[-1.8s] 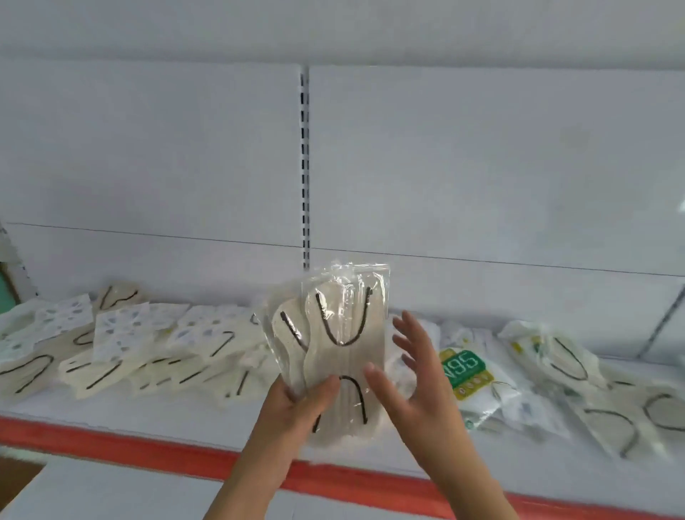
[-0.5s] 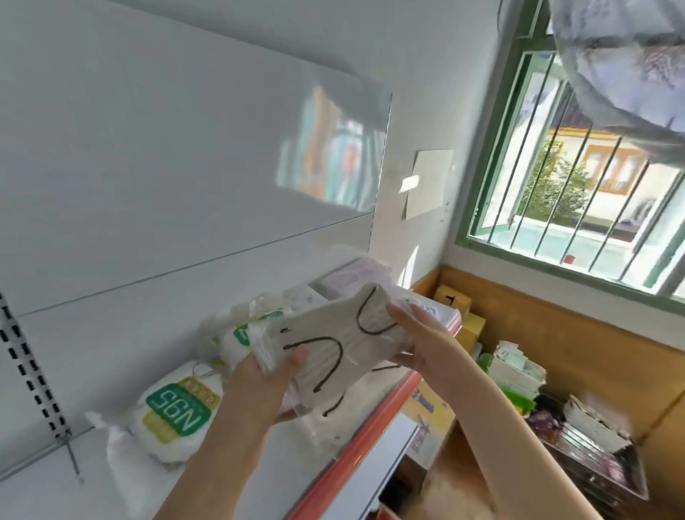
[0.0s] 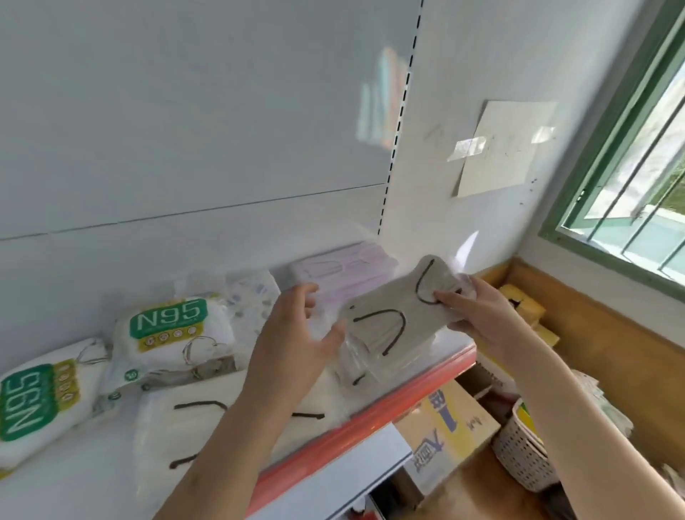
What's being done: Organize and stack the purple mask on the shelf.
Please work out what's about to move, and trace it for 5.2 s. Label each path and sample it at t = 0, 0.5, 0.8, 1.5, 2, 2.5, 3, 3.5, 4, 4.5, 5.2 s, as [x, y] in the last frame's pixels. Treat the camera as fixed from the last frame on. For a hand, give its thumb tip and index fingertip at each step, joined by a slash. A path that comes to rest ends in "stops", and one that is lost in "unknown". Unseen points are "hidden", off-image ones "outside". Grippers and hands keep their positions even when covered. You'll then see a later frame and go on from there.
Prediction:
stack of beige masks with black loops: [401, 316] [405, 341] [418, 334] [399, 323] [408, 326] hidden hidden hidden hidden hidden hidden
left hand: [344, 319]/[320, 285] [398, 393]/[377, 319] [410, 387]/[395, 310] [393, 368]/[371, 292] [251, 343]/[240, 302] outside unknown
right hand: [426, 294]/[439, 285] [407, 310]/[425, 318] [419, 313]/[418, 319] [422, 313]/[431, 299] [223, 231]/[242, 207] outside outside outside unknown

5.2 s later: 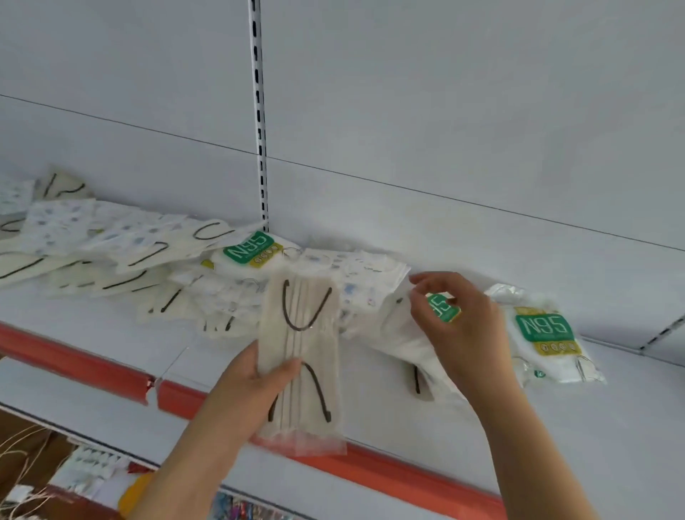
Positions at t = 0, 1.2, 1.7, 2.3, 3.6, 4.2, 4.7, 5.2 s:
stack of beige masks with black loops: [300, 354] [286, 338] [314, 339] [329, 373] [282, 340] [254, 334] [303, 337] [322, 314]
N95 mask pack: [439, 313] [472, 353] [472, 353] [459, 316] [466, 322] stops
left hand: [298, 356]/[299, 341] [285, 334]/[289, 321] [312, 334]/[316, 318] [325, 362]/[340, 363] [292, 327]/[299, 320] [248, 318]/[251, 301] [300, 321]/[306, 304] [319, 300]/[322, 278]
right hand: [416, 294]/[418, 297] [354, 389]/[351, 399] [416, 398]/[422, 381] [514, 301]/[507, 306] [308, 386]/[303, 365] [387, 323]/[391, 334] [504, 280]/[480, 284] [587, 245]/[576, 246]

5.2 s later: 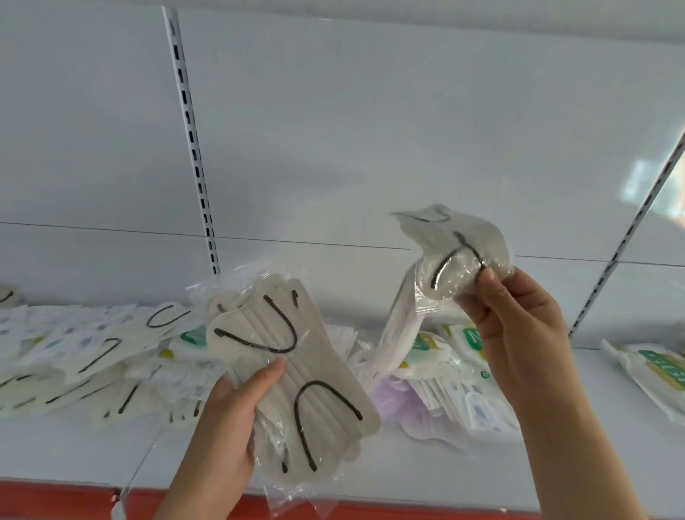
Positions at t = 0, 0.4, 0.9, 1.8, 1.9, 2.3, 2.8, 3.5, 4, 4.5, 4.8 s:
stack of beige masks with black loops: [291, 375] [345, 405] [405, 384] [457, 327] [485, 341] [453, 367] [442, 358] [566, 364] [590, 411] outside outside
left hand: [286, 363]/[285, 341] [341, 389]/[337, 371] [404, 374]/[391, 368] [468, 341]/[460, 336] [507, 370]/[494, 352] [476, 354]/[449, 351] [459, 354]/[454, 329] [555, 332]/[537, 342] [599, 433]/[599, 421] outside outside
right hand: [481, 276]/[472, 279] [561, 375]/[542, 371] [474, 405]/[471, 395] [594, 376]/[583, 358] [597, 367]/[573, 332] [542, 448]/[518, 362] [548, 454]/[524, 395] [570, 368]/[568, 352] [606, 392]/[599, 361] outside outside

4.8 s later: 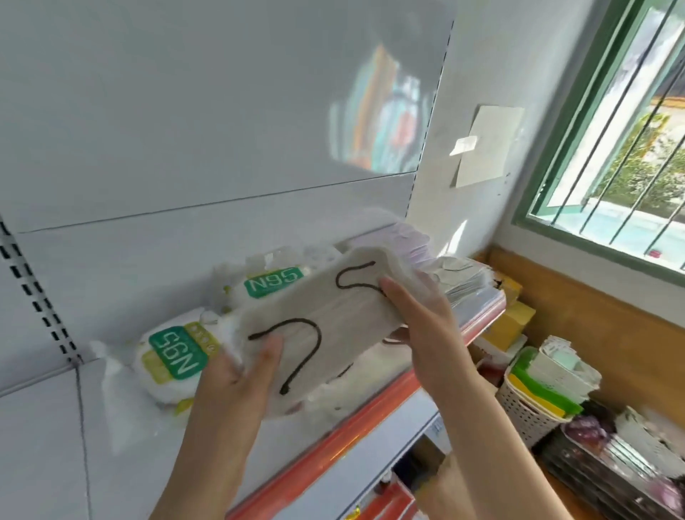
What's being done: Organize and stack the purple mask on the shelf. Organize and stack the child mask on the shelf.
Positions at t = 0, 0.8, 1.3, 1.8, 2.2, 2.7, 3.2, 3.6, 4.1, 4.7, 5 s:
stack of beige masks with black loops: [321, 322] [462, 282] [460, 290] [467, 288] [462, 274] [466, 271] [459, 267] [441, 280] hidden hidden hidden
left hand: [284, 338]/[290, 334] [461, 280]/[426, 267] [453, 279]/[421, 288] [473, 291]/[434, 268] [467, 261]/[440, 265] [457, 267]/[438, 270] [466, 268]/[434, 259] [444, 247]/[423, 226] [171, 339]/[132, 288] unknown
right hand: [383, 278]/[387, 268] [467, 263]/[476, 265] [465, 266]/[481, 279] [504, 259]/[531, 266] [488, 259]/[494, 278] [465, 260]/[489, 278] [458, 260]/[480, 274] [488, 225]/[514, 228] [64, 123]/[103, 84] unknown

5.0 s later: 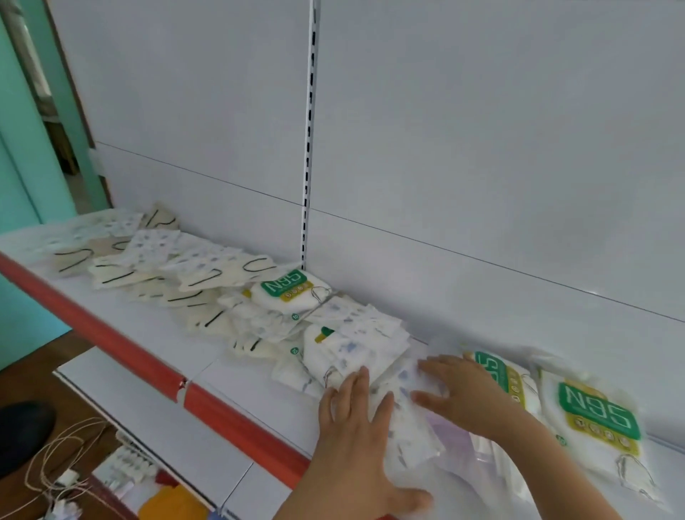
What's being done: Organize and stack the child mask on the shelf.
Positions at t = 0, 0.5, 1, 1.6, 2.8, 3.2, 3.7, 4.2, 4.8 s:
stack of patterned child masks: [405, 413] [472, 367] [434, 416] [458, 437] [407, 412] [417, 429] [402, 407] [408, 429] [245, 366]
N95 mask pack: [501, 381] [501, 381] [501, 381] [571, 413] [583, 429] stops
left hand: [423, 481]/[387, 396] [449, 441]/[468, 379] [434, 395]/[437, 388] [456, 409]/[465, 402] [409, 402]/[409, 384] [416, 415]/[419, 398] [406, 385]/[412, 388] [416, 461]/[417, 417] [262, 372]/[256, 347]
right hand: [411, 388]/[416, 357] [482, 354]/[449, 371] [558, 433]/[540, 469] [647, 495]/[652, 499] [528, 498]/[544, 474] [552, 480]/[570, 485] [418, 463]/[408, 449] [399, 419]/[396, 393] [366, 332]/[362, 336]

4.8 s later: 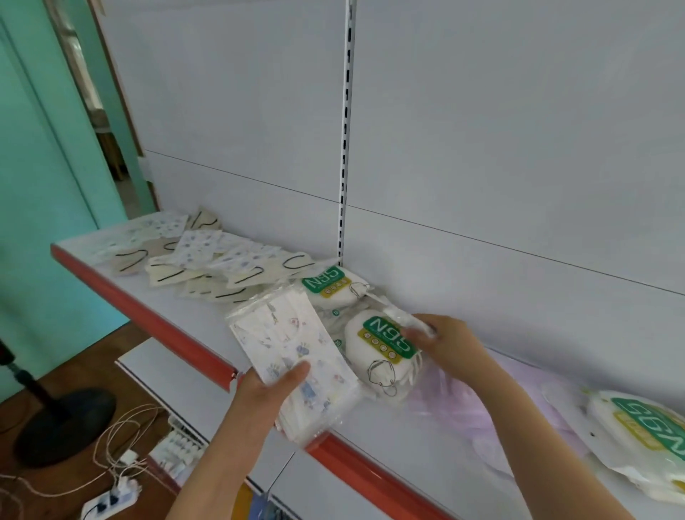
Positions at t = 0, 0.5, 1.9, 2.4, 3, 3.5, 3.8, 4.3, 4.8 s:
stack of patterned child masks: [294, 359] [329, 343] [610, 479] outside hidden hidden hidden outside hidden
left hand: [310, 366]/[303, 342] [346, 350]/[348, 323] [550, 414]/[569, 420] outside unknown
right hand: [408, 328]/[404, 332] [359, 361]/[358, 320] [647, 429]/[641, 413] outside unknown

